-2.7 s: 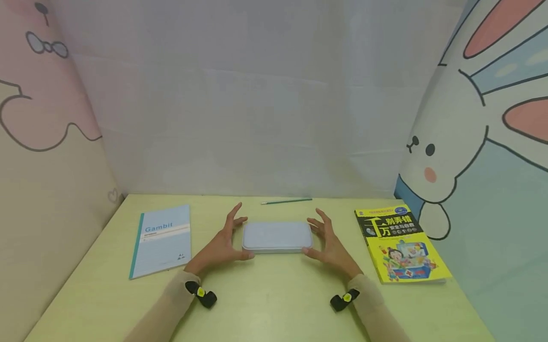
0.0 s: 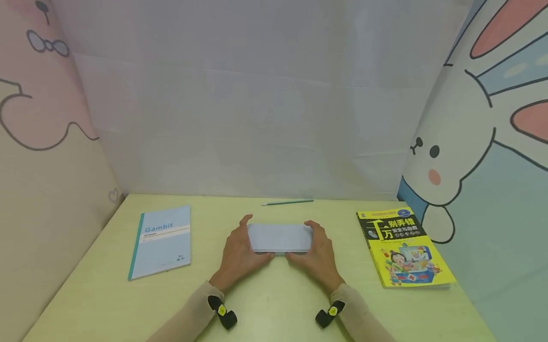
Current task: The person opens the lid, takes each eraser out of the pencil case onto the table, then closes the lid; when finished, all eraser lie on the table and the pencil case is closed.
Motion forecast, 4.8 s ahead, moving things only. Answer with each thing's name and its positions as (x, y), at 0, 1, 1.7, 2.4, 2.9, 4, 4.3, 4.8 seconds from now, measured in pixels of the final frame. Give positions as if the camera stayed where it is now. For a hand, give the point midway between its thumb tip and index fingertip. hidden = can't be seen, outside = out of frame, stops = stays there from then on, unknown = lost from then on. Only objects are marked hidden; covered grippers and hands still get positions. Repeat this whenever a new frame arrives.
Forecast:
right hand: (295, 238) (299, 231) (307, 218) (310, 208) (310, 207) (307, 213) stops

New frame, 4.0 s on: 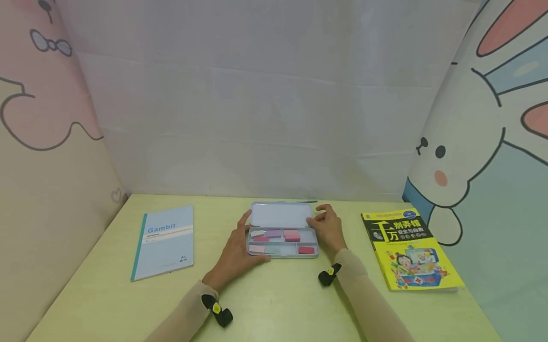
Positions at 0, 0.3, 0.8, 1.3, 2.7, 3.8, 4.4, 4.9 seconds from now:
pink eraser: (291, 233) (291, 233) (291, 233) (291, 233) (291, 232) (302, 224) (313, 217) (322, 219)
right hand: (311, 214) (311, 214) (312, 213) (314, 213) (297, 238) (306, 223) (316, 215) (325, 215)

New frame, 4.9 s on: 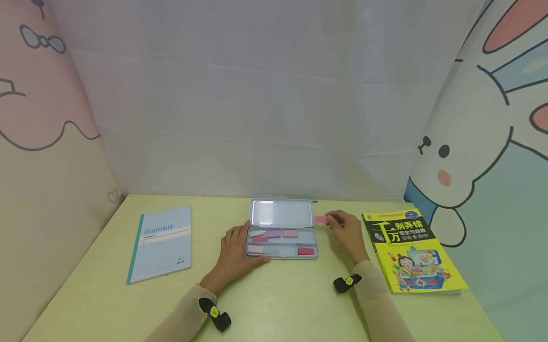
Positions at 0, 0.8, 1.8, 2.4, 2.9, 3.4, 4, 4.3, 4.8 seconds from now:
red eraser: (306, 251) (306, 251) (306, 251) (306, 251) (306, 251) (306, 251) (304, 251) (310, 244) (322, 220)
right hand: (326, 216) (325, 220) (317, 222) (312, 242) (310, 243) (305, 246) (304, 249) (309, 238) (323, 218)

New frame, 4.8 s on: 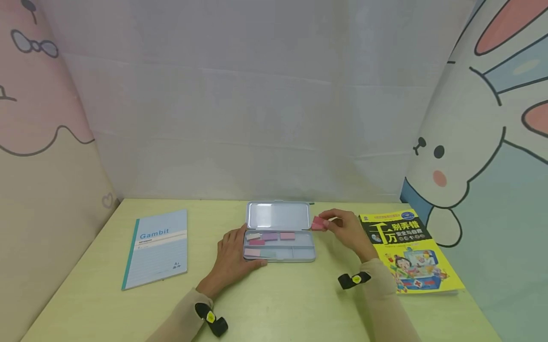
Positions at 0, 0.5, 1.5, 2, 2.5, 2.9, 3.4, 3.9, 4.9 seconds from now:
red eraser: (319, 221) (335, 210) (333, 224) (333, 224) (333, 225) (333, 225) (332, 226) (333, 226) hidden
right hand: (320, 220) (338, 208) (337, 219) (337, 219) (337, 220) (336, 222) (336, 222) (339, 218) (309, 207)

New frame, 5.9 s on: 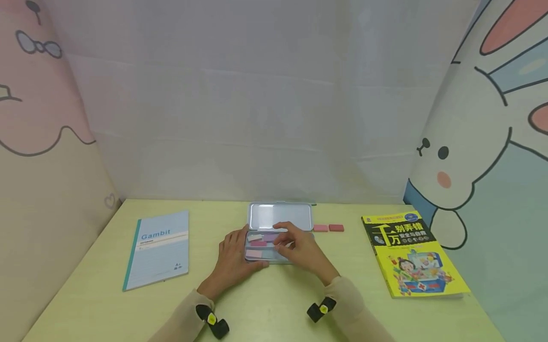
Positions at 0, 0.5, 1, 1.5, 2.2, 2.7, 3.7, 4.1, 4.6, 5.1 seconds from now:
light teal eraser: (269, 255) (269, 255) (268, 255) (268, 254) (268, 253) (272, 241) (317, 219) (322, 229) (320, 234) (320, 235)
right hand: (273, 238) (268, 249) (270, 246) (271, 246) (269, 247) (275, 234) (324, 209) (331, 218) (328, 222) (327, 223)

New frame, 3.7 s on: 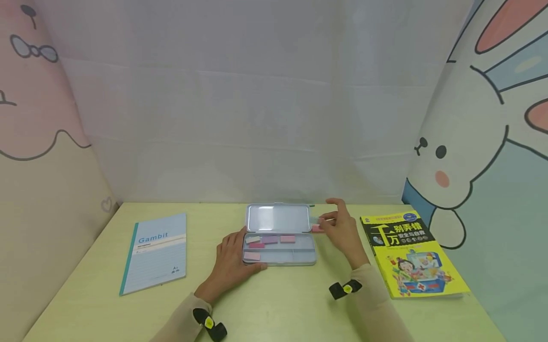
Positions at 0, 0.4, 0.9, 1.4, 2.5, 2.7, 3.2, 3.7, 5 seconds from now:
light teal eraser: (315, 220) (321, 230) (319, 235) (319, 236) (316, 235) (315, 236) hidden hidden hidden
right hand: (322, 210) (329, 219) (326, 223) (326, 224) (319, 232) (321, 232) (307, 230) (294, 239) (290, 242)

